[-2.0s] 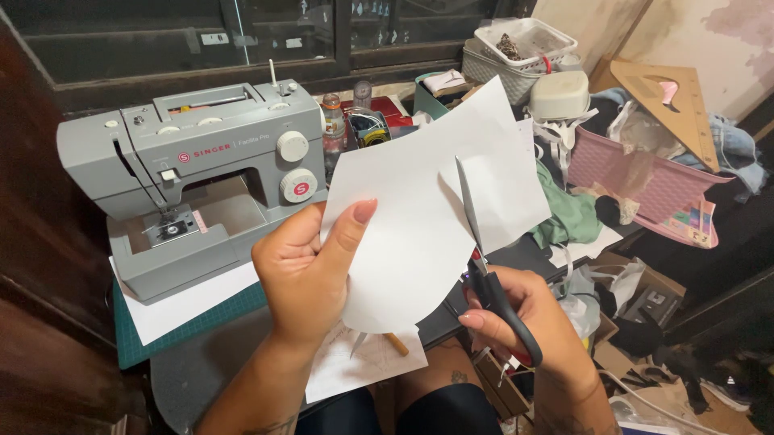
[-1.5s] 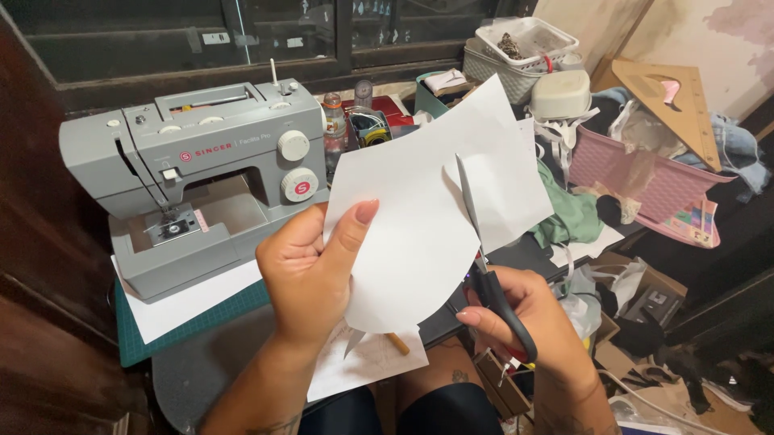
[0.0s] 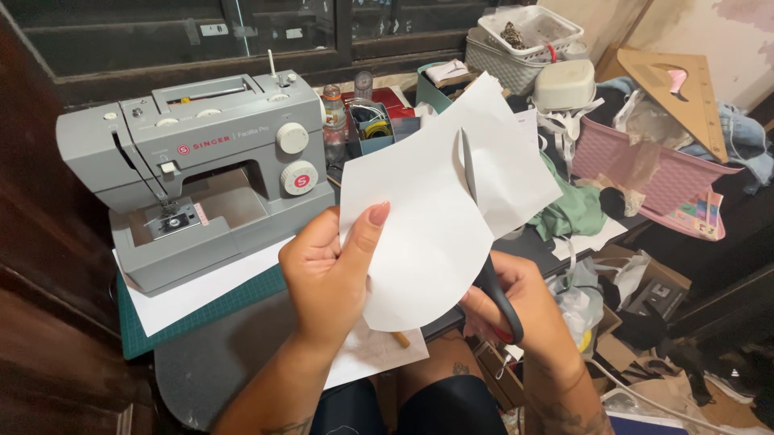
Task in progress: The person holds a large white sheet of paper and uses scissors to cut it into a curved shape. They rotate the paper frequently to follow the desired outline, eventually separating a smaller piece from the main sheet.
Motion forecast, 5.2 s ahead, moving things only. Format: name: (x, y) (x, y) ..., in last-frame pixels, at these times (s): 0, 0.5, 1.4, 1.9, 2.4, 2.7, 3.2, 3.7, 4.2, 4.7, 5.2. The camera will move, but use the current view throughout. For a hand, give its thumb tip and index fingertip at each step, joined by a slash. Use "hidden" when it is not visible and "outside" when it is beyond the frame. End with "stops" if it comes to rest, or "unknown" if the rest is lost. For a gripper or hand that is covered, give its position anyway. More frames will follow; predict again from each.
black and red scissors: (486, 268) (496, 291) (508, 314) (489, 294) (494, 301) (494, 303) (497, 306) (493, 307) (490, 308) (493, 309) (495, 315)
curved white paper pattern piece: (417, 230) (426, 243) (427, 289) (411, 289) (415, 295) (415, 304) (415, 301) (415, 300) (417, 291) (419, 292) (422, 287)
left hand: (380, 213)/(382, 220) (381, 215)/(386, 238) (400, 200)/(400, 199) (402, 195)/(407, 206) (409, 196)/(411, 217) (410, 192)/(412, 218) (409, 191)/(411, 215) (406, 189)/(408, 214) (405, 196)/(413, 200) stops
right hand: (455, 288)/(472, 298) (451, 294)/(462, 294) (460, 309)/(440, 273) (455, 310)/(447, 294) (456, 310)/(445, 296) (449, 307)/(450, 299) (450, 302)/(449, 297) (442, 300)/(435, 287) (441, 306)/(434, 281) (442, 304)/(442, 286) (444, 296)/(453, 293)

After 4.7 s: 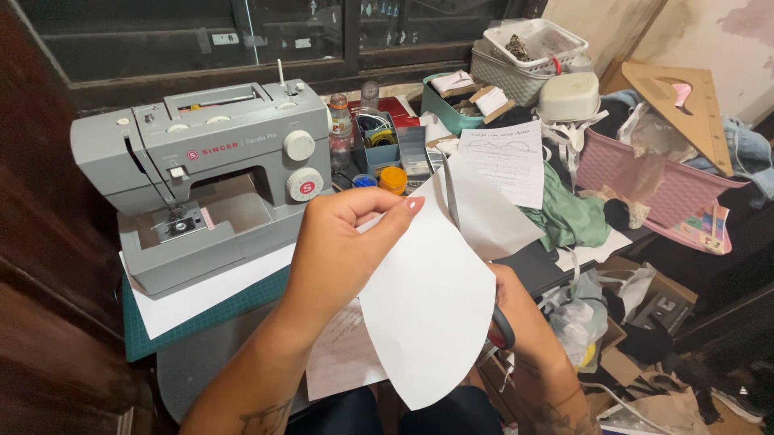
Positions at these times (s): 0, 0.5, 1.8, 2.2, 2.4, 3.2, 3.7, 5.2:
black and red scissors: (499, 319) (501, 325) (445, 182) (441, 177) (441, 178) (447, 178) (444, 178) (377, 219)
curved white paper pattern piece: (427, 300) (430, 295) (432, 290) (432, 283) (428, 283) (437, 292) (439, 290) (361, 264)
left hand: (412, 203)/(422, 207) (413, 201)/(423, 206) (410, 206)/(418, 212) (407, 206)/(414, 212) (406, 203)/(411, 211) (407, 213)/(416, 225) (410, 210)/(418, 218) (352, 226)/(351, 225)
right hand: (449, 313)/(448, 295) (450, 305)/(459, 302) (437, 278)/(451, 298) (429, 266)/(441, 284) (427, 270)/(437, 283) (436, 281)/(442, 288) (435, 280)/(440, 284) (377, 276)/(379, 277)

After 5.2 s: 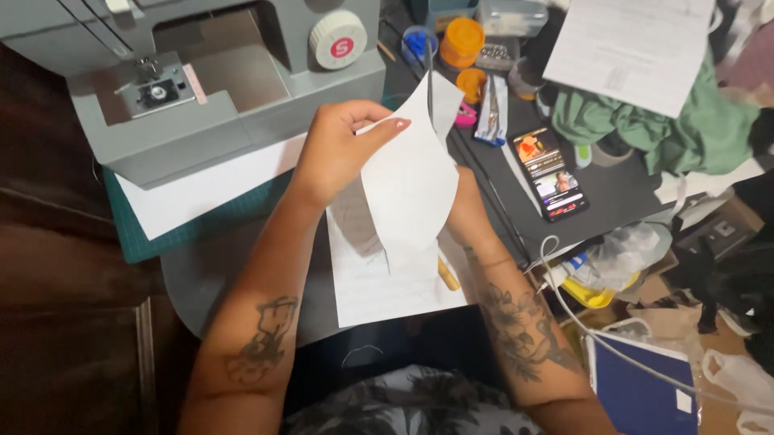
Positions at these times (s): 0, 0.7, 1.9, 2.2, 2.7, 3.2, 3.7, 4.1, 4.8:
black and red scissors: (431, 99) (531, 157) (492, 232) (489, 231) (489, 229) (489, 227) (515, 210) (508, 341) (498, 383)
curved white paper pattern piece: (409, 175) (392, 234) (396, 212) (395, 212) (394, 213) (393, 211) (395, 170) (418, 103) (311, 209)
white paper offcut: (445, 106) (457, 239) stops
left hand: (403, 118)/(401, 114) (433, 191)/(432, 170) (414, 170)/(380, 190) (417, 172)/(352, 176) (420, 172)/(353, 173) (418, 169)/(347, 164) (395, 135)/(397, 136) (397, 116)/(398, 89) (299, 206)/(258, 205)
right hand: (420, 179)/(422, 179) (449, 193)/(476, 198) (469, 275)/(476, 283) (469, 273)/(475, 283) (469, 272)/(476, 281) (468, 268)/(478, 279) (482, 231)/(484, 242) (480, 345)/(493, 339) (478, 371)/(492, 382)

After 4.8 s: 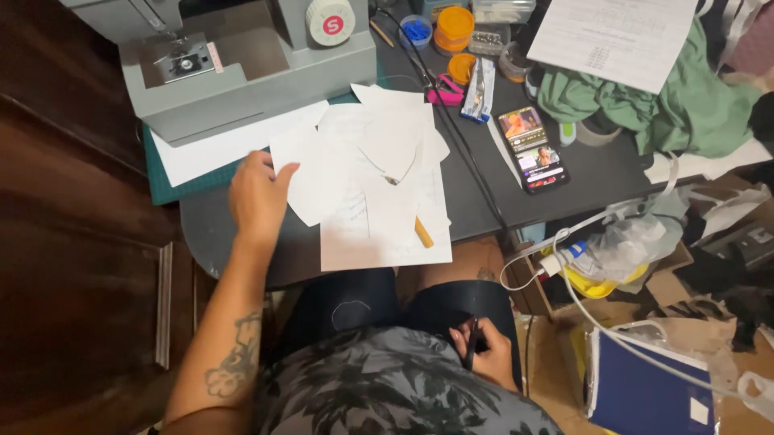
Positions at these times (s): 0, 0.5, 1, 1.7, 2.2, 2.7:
black and red scissors: (472, 342) (469, 337) (469, 337) (466, 327) (346, 194) (349, 199)
white paper offcut: (392, 169) (385, 156) (331, 123) (388, 346) (335, 345) (303, 241)
pointed white paper scrap: (399, 101) (399, 101) (399, 101) (399, 101) (399, 101) (383, 110)
left hand: (295, 164)/(260, 160) (409, 213)/(393, 177) (273, 144)/(292, 109) (390, 341)/(409, 355) (341, 298)/(329, 318) (287, 210)/(310, 218)
right hand: (454, 330)/(467, 341) (451, 329)/(463, 336) (451, 330)/(462, 334) (439, 323)/(459, 294) (367, 216)/(367, 202) (410, 163)/(417, 148)

